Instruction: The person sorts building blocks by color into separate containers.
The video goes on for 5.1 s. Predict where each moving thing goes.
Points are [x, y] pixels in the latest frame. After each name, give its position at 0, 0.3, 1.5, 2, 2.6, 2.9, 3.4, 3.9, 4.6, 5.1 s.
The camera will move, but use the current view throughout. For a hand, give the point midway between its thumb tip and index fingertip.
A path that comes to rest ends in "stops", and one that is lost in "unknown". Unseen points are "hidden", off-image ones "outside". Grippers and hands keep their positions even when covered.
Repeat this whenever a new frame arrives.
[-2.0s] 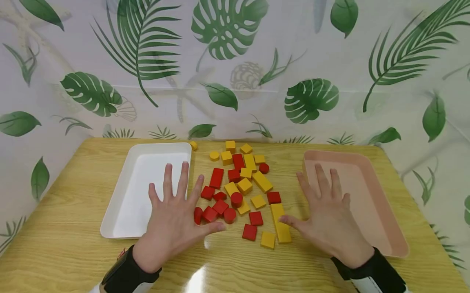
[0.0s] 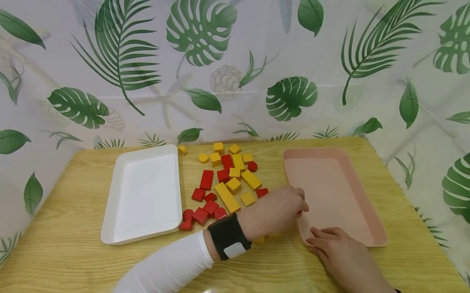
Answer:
flat red square block: [246, 216] [246, 216] hidden [249, 215] hidden hidden hidden [303, 203] stops
left hand: [303, 209] [320, 220] [264, 218] [257, 212] [267, 209] [303, 202] [314, 198] [302, 178] [262, 163] [286, 166]

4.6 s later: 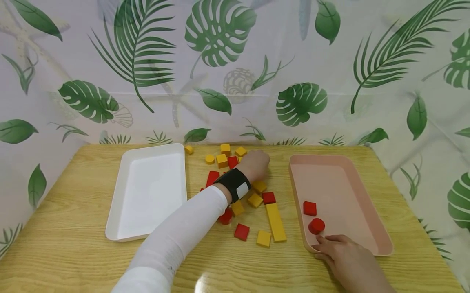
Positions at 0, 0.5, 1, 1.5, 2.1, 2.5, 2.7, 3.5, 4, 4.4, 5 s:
left hand: [269, 166] [293, 170] [315, 187] [316, 189] [297, 186] [281, 194] [279, 195] [317, 195] [336, 209] [337, 214] [303, 203]

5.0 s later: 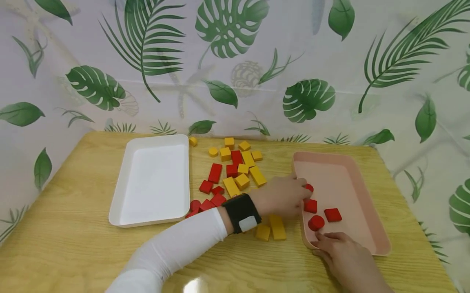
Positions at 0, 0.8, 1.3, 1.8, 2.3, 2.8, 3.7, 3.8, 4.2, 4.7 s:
pink tray: [340, 202] [340, 202] [328, 205] [322, 206] stops
flat red square block: hidden [244, 227] [250, 215] [312, 198] [311, 201] stops
red cylinder block: [225, 209] [225, 209] [225, 209] [225, 209] [225, 209] [226, 212] [227, 217] [229, 216] [259, 214] hidden
left hand: [305, 200] [252, 221] [261, 211] [314, 198] [314, 202] [294, 194] [238, 209] [239, 209] [268, 209] [307, 241]
right hand: [313, 240] [314, 241] [302, 247] [296, 248] [293, 249] [293, 246] [294, 246] [295, 246] [296, 245] [298, 249]

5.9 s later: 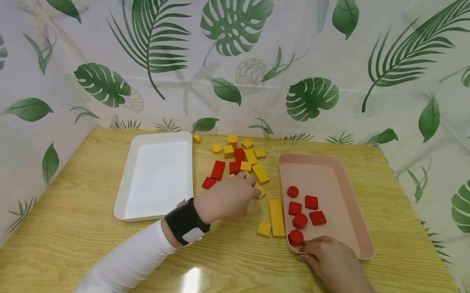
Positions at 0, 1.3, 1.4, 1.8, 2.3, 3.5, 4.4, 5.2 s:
pink tray: [324, 204] [324, 204] [324, 204] [324, 204] [324, 204] [324, 203] [314, 203] [310, 203]
red cube block: hidden [242, 202] [253, 202] [282, 216] [322, 234] [302, 225] stops
red cube block: [211, 205] [211, 205] [211, 205] [211, 205] [211, 205] hidden [213, 206] [282, 175]
long yellow block: [277, 217] [277, 217] [277, 217] [277, 217] [277, 217] [277, 217] [269, 219] [265, 218]
flat yellow square block: [264, 229] [264, 229] [264, 229] [264, 229] [264, 229] [264, 229] [258, 227] [253, 227]
left hand: [258, 201] [249, 199] [259, 199] [303, 214] [320, 231] [244, 203] [226, 201] [287, 176]
right hand: [300, 248] [301, 248] [301, 248] [300, 246] [303, 247] [299, 246] [295, 248] [290, 250]

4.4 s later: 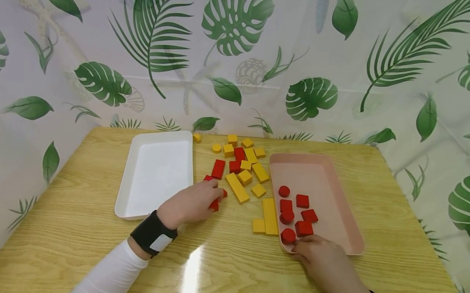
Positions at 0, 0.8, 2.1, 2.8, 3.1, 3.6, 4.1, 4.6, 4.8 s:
red cube block: [214, 205] [282, 174] [276, 175] stops
red rectangular block: [218, 168] [218, 168] [222, 166] [225, 161] [259, 166] [303, 175] [299, 175] stops
left hand: [227, 200] [287, 175] [236, 164] [238, 166] [267, 169] [305, 176] [302, 178] [282, 163] [261, 161]

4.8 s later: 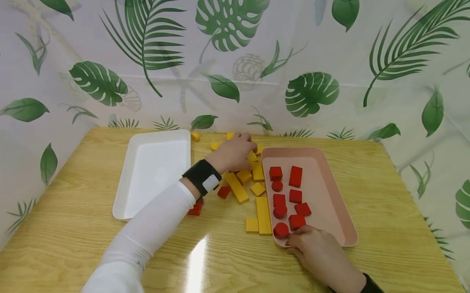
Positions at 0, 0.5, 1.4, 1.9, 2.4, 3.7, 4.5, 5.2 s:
red cube block: [236, 164] [237, 163] [268, 163] [320, 193] [312, 196] stops
red rectangular block: [238, 152] [238, 152] [238, 152] [238, 152] [238, 152] [246, 151] [300, 179] [295, 180]
left hand: [261, 159] [247, 164] [276, 165] [319, 191] [313, 188] [252, 154] [301, 179] [264, 167]

